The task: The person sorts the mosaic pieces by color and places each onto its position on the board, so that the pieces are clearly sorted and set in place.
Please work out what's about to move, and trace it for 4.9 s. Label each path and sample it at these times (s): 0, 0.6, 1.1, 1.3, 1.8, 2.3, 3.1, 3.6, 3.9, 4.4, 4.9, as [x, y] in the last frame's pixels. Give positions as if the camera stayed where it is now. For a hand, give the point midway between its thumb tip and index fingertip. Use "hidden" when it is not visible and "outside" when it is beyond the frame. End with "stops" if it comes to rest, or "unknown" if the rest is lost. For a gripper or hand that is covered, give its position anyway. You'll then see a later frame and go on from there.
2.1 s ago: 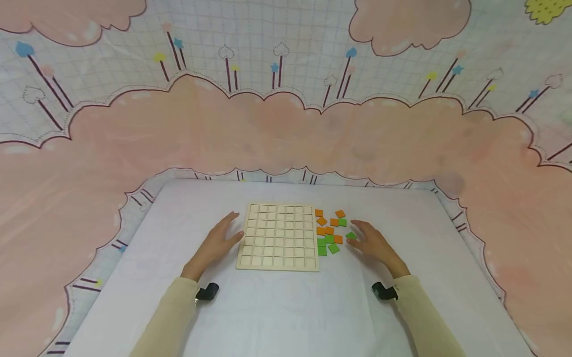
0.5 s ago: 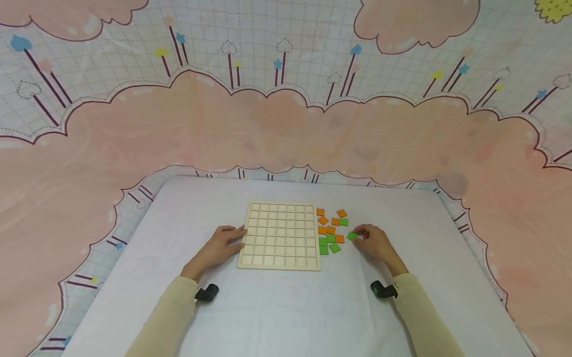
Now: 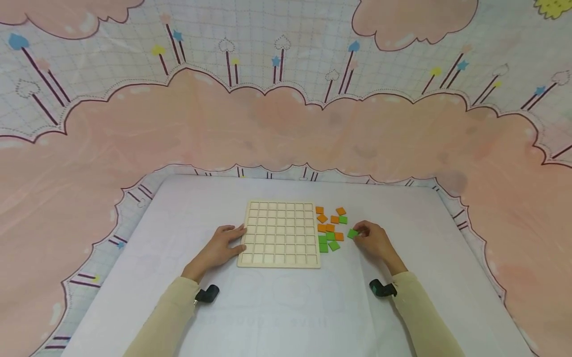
green square mosaic tile: [352, 234] [352, 234] [351, 230] [345, 225] [334, 218] [316, 218] [296, 220] [285, 223] [278, 225] [265, 229] [257, 229]
right hand: [349, 234] [349, 233] [348, 227] [342, 224] [329, 215] [312, 216] [292, 218] [280, 221] [273, 223] [260, 226] [253, 226]

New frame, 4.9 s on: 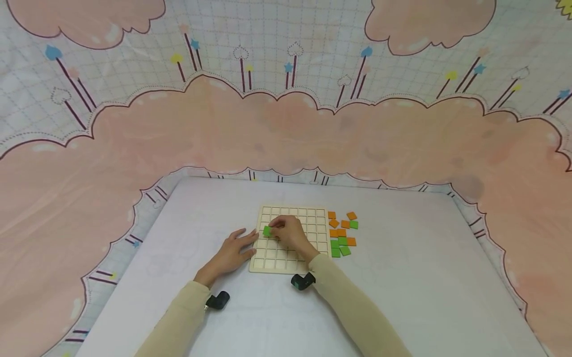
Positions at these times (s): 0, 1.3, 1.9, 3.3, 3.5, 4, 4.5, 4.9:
right hand: [263, 228] [259, 231] [262, 228] [285, 230] [294, 230] [316, 228] [333, 227] [344, 225]

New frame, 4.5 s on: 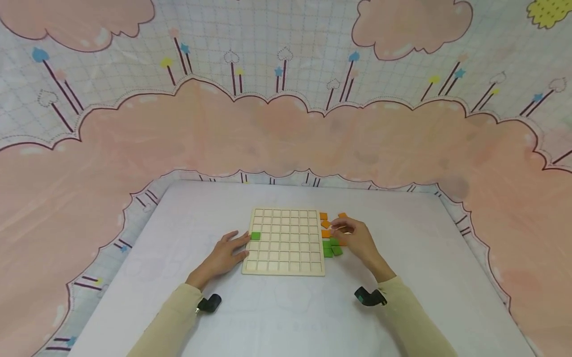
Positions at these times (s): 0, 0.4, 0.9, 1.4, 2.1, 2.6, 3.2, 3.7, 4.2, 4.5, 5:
green square mosaic tile: [337, 251] [337, 251] [337, 251] [337, 251] [337, 251] [337, 251] [337, 253] [341, 252] [337, 247] [334, 242] [321, 235]
right hand: [325, 228] [336, 225] [342, 231] [342, 237] [334, 249] [334, 251] [335, 253] [337, 252] [336, 246] [331, 241] [318, 235]

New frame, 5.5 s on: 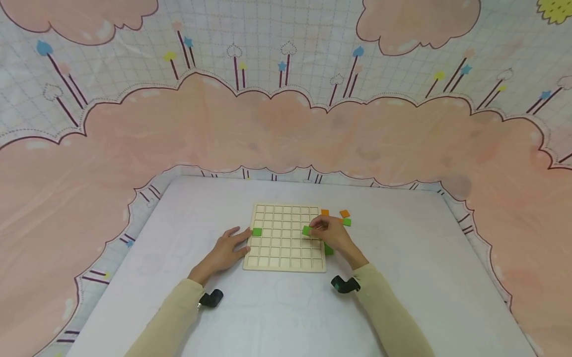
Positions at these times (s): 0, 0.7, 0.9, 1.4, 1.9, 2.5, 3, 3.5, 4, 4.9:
green square mosaic tile: [307, 231] [283, 231] [279, 228] [271, 228] [268, 231] stops
right hand: [303, 230] [280, 229] [275, 228] [267, 227] [265, 228] [262, 229] [261, 224] [263, 221] [276, 221] [308, 222]

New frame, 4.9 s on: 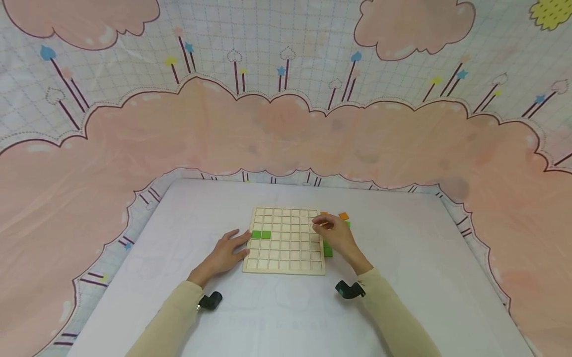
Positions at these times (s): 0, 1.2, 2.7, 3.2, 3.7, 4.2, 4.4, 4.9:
green square mosaic tile: [348, 224] [348, 224] [347, 225] [347, 223] [340, 223] [331, 223] [326, 222] [311, 222]
right hand: [307, 224] [337, 225] [345, 226] [345, 222] [338, 222] [329, 222] [324, 221] [308, 220]

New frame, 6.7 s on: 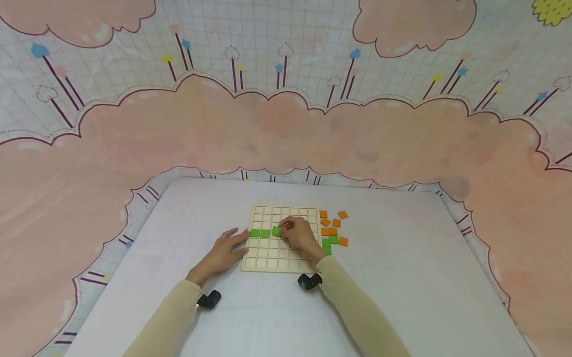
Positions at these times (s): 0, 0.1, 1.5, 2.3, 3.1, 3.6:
right hand: [273, 230] [272, 230] [278, 228] [306, 233] [325, 244] [325, 250]

